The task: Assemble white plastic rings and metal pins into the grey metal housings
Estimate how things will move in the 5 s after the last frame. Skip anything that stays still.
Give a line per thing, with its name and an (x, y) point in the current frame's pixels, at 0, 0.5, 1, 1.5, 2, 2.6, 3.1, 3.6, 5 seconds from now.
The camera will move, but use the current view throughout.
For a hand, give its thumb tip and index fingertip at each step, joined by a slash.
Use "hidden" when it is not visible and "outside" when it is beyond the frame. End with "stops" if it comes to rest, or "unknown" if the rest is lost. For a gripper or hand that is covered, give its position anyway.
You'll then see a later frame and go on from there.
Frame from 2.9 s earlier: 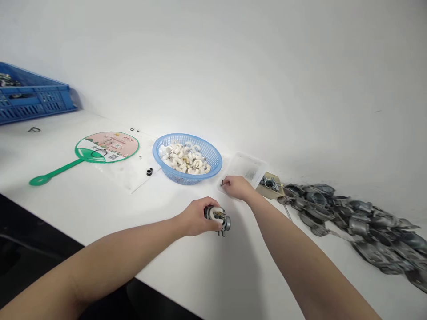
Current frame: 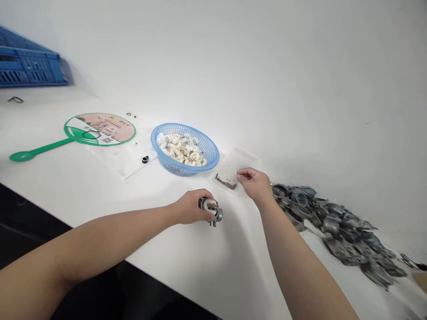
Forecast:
thin metal pin: (236, 175) (229, 212) (222, 219) (219, 215) hidden hidden hidden hidden hidden
right hand: (238, 177)/(235, 175) (231, 216)/(233, 216) (223, 219)/(228, 220) (220, 214)/(224, 216) (220, 213)/(223, 216) (220, 215)/(222, 218) (217, 212)/(221, 216) (210, 215)/(214, 217) (210, 217)/(215, 205)

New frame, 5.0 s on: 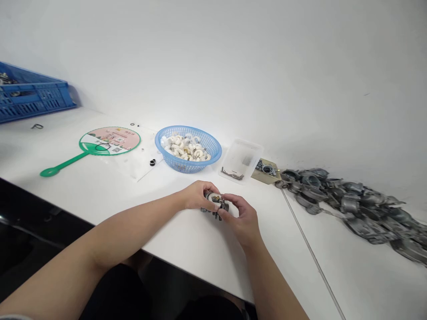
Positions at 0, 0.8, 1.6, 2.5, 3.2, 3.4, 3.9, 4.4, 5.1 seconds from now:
right hand: (220, 207)/(223, 196) (219, 207)/(224, 197) (219, 205)/(224, 199) (221, 206)/(226, 198) (222, 207)/(227, 196) (223, 207)/(228, 196) (222, 208)/(226, 200) (221, 209)/(227, 204) (225, 209)/(231, 202)

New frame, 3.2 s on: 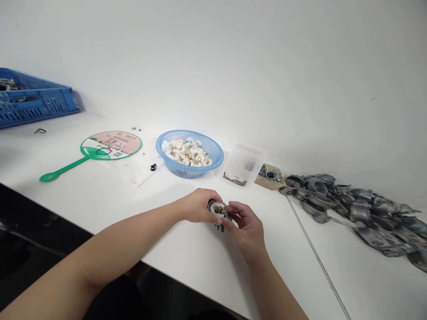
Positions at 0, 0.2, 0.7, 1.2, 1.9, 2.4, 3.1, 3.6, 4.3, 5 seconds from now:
left hand: (222, 223)/(222, 208) (222, 221)/(221, 207) (222, 221)/(225, 208) (222, 222)/(226, 208) (224, 222)/(225, 209) (227, 223)/(221, 211) (229, 222)/(230, 212) (229, 222)/(228, 207) (225, 228)/(227, 210) (226, 227)/(224, 211)
right hand: (224, 216)/(229, 203) (225, 215)/(230, 203) (224, 217)/(228, 208) (223, 218)/(229, 212) (227, 218)/(233, 210) (233, 217)/(234, 214) (233, 214)/(240, 205) (232, 214)/(239, 205) (228, 223)/(226, 211) (228, 224)/(226, 212)

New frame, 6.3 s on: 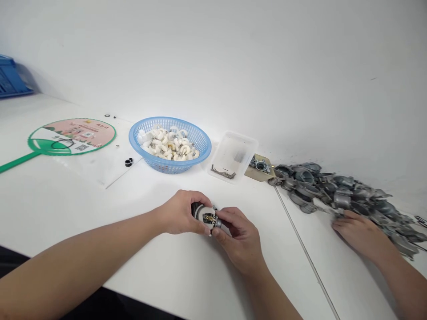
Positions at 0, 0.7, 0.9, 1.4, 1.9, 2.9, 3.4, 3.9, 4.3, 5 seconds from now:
left hand: (212, 235)/(210, 210) (210, 231)/(211, 207) (210, 224)/(210, 202) (208, 205)/(205, 191) (198, 184)/(201, 190) (201, 183)/(202, 189) (205, 185)/(203, 189) (205, 185)/(203, 189) (195, 173)/(195, 182) (201, 180)/(199, 187)
right hand: (216, 227)/(216, 213) (209, 233)/(214, 204) (204, 229)/(210, 201) (203, 220)/(211, 194) (204, 222)/(215, 193) unknown

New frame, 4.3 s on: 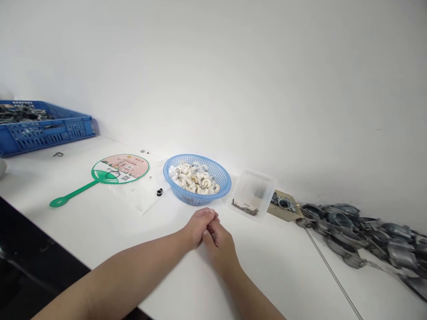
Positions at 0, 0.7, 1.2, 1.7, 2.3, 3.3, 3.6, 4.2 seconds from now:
left hand: (216, 209)/(216, 217) (221, 216)/(219, 222) (222, 216)/(219, 221) (221, 215)/(219, 221) (221, 216)/(219, 222) (221, 219)/(219, 223) stops
right hand: (205, 229)/(201, 229) (208, 234)/(204, 234) (208, 234)/(202, 231) (207, 235)/(202, 234) (207, 235)/(203, 234) (206, 240)/(203, 238) (207, 239)/(204, 238) (211, 242)/(207, 243)

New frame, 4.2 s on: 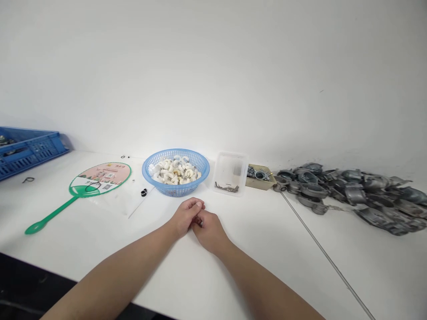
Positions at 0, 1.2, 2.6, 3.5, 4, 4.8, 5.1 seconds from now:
right hand: (197, 223)/(193, 225) (200, 217)/(195, 216) (197, 217)/(205, 225) (197, 212)/(197, 205) (196, 216)/(195, 213) (202, 209)/(204, 211) (224, 195)/(225, 192)

